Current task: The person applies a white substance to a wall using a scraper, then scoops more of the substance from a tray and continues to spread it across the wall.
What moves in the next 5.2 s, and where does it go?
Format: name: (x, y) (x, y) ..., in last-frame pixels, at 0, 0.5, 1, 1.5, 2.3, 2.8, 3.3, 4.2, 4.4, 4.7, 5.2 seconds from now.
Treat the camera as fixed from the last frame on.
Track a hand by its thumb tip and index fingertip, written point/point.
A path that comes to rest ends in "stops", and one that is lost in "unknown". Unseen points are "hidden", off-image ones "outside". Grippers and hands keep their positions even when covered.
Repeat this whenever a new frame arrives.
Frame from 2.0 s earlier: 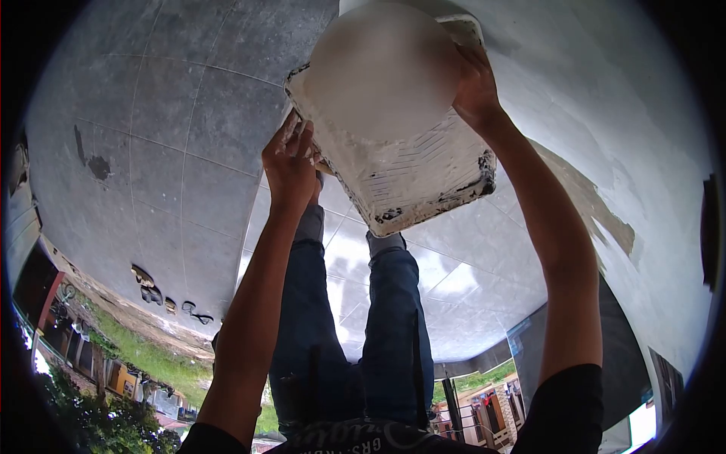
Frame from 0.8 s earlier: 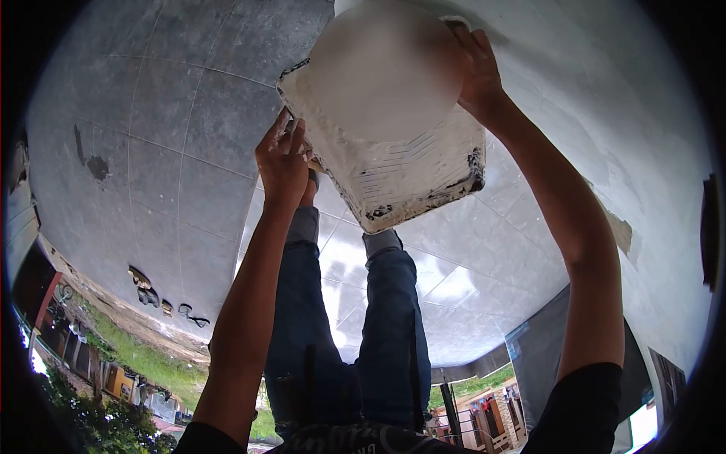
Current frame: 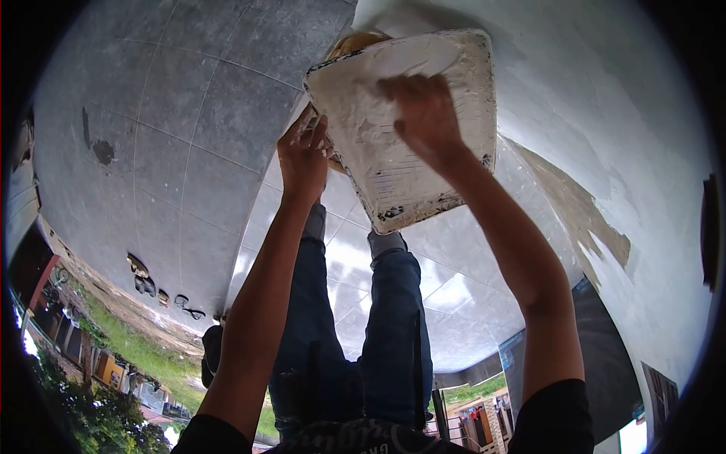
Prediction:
plaster-coated flat scraper: (391, 91) (369, 91) (381, 96) (371, 93) (409, 163) (408, 120) (389, 105) (425, 120) (422, 167) (387, 111) (388, 182)
left hand: (330, 126)/(321, 111) (340, 138)/(326, 109) (332, 131)/(326, 113) (330, 127)/(320, 108) (328, 122)/(318, 106) (330, 125)/(320, 109) (335, 131)/(325, 108) (331, 125)/(319, 107) stops
right hand: (400, 103)/(387, 94) (384, 110)/(366, 93) (387, 113)/(395, 90) (379, 110)/(379, 80) (411, 173)/(423, 158) (404, 130)/(422, 114) (390, 121)/(399, 98) (422, 135)/(440, 120) (424, 173)/(437, 163) (388, 132)/(404, 114) (390, 198)/(402, 182)

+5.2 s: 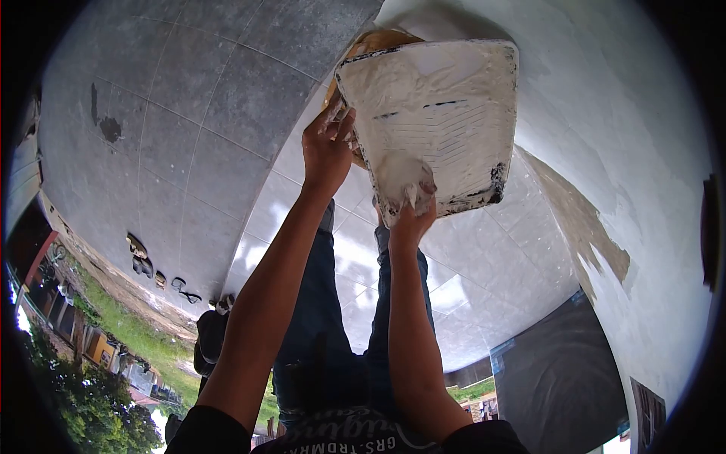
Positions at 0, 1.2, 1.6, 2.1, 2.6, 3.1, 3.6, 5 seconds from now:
plaster-coated flat scraper: (405, 179) (397, 132) (454, 90) (442, 88) (398, 97) (385, 100) (416, 106) (491, 182)
left hand: (358, 116)/(345, 99) (355, 114)/(344, 98) (356, 114)/(345, 98) (356, 116)/(345, 100) (355, 120)/(343, 100) (352, 112)/(346, 98) (337, 111)/(337, 105) (266, 145)/(303, 108)
right hand: (406, 196)/(418, 180) (404, 146)/(417, 131) (449, 98)/(462, 86) (443, 99)/(460, 81) (402, 111)/(411, 87) (394, 117)/(397, 93) (421, 115)/(424, 91) (516, 216)/(504, 176)

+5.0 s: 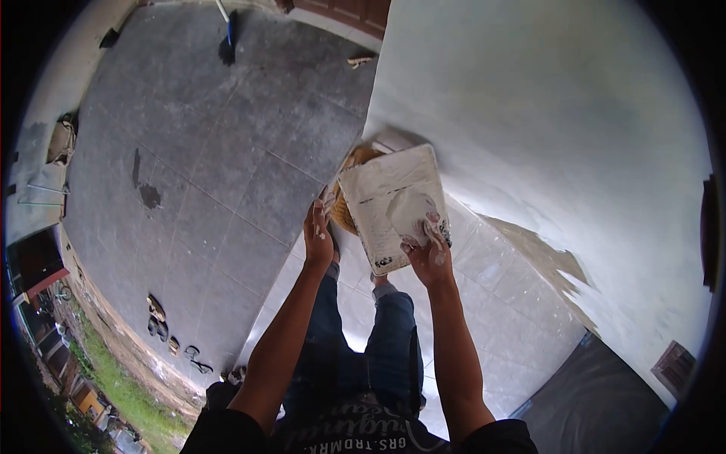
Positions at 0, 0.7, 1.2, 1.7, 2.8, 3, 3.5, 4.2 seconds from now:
plaster-coated flat scraper: (413, 217) (484, 268) (472, 260) (462, 250) (671, 295) hidden hidden hidden
left hand: (315, 202)/(326, 192) (292, 145)/(345, 101) (306, 212)/(354, 147) (321, 195)/(368, 137) unknown
right hand: (429, 229)/(422, 214) (487, 304)/(491, 264) (477, 280)/(477, 252) (465, 265)/(473, 247) (650, 356)/(669, 287) unknown

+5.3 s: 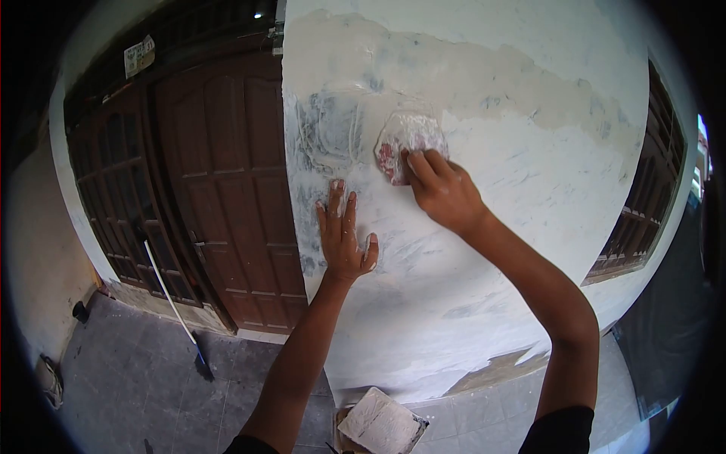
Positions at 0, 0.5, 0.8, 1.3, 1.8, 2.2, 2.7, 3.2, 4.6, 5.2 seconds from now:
plaster-coated flat scraper: (411, 145) (420, 136) (414, 179) (413, 156) (414, 136) (412, 194) (408, 211) (415, 183) (409, 189) (410, 198)
right hand: (422, 178)/(408, 152) (440, 171)/(429, 145) (421, 205)/(413, 184) (421, 183)/(411, 160) (424, 166)/(421, 153) (425, 220)/(415, 194) (415, 241)/(412, 224) (421, 212)/(419, 199) (418, 210)/(411, 189) (421, 217)/(410, 189)

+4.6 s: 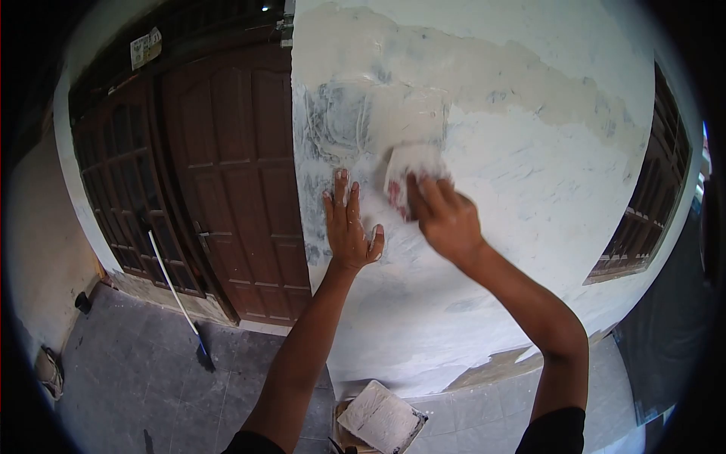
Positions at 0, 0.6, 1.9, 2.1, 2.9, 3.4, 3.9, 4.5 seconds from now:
plaster-coated flat scraper: (415, 179) (415, 188) (427, 146) (415, 139) (413, 200) (423, 187) (429, 178) (411, 173)
right hand: (424, 200)/(417, 179) (426, 208)/(416, 179) (438, 176)/(427, 136) (422, 163)/(411, 128) (420, 216)/(412, 185) (429, 208)/(421, 178) (433, 198)/(426, 167) (419, 193)/(405, 160)

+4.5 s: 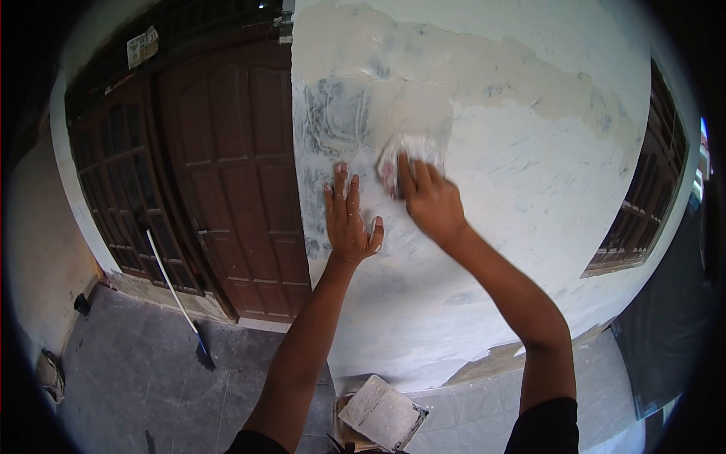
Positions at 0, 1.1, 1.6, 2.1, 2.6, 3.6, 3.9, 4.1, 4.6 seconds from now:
plaster-coated flat scraper: (410, 166) (392, 143) (427, 118) (449, 132) (441, 183) (419, 181) (421, 124) (404, 140) (447, 118)
right hand: (418, 186)/(404, 153) (399, 164)/(385, 132) (436, 144)/(428, 111) (455, 156)/(447, 123) (449, 206)/(440, 174) (424, 200)/(412, 173) (431, 150)/(417, 113) (407, 163)/(397, 133) (453, 143)/(445, 110)

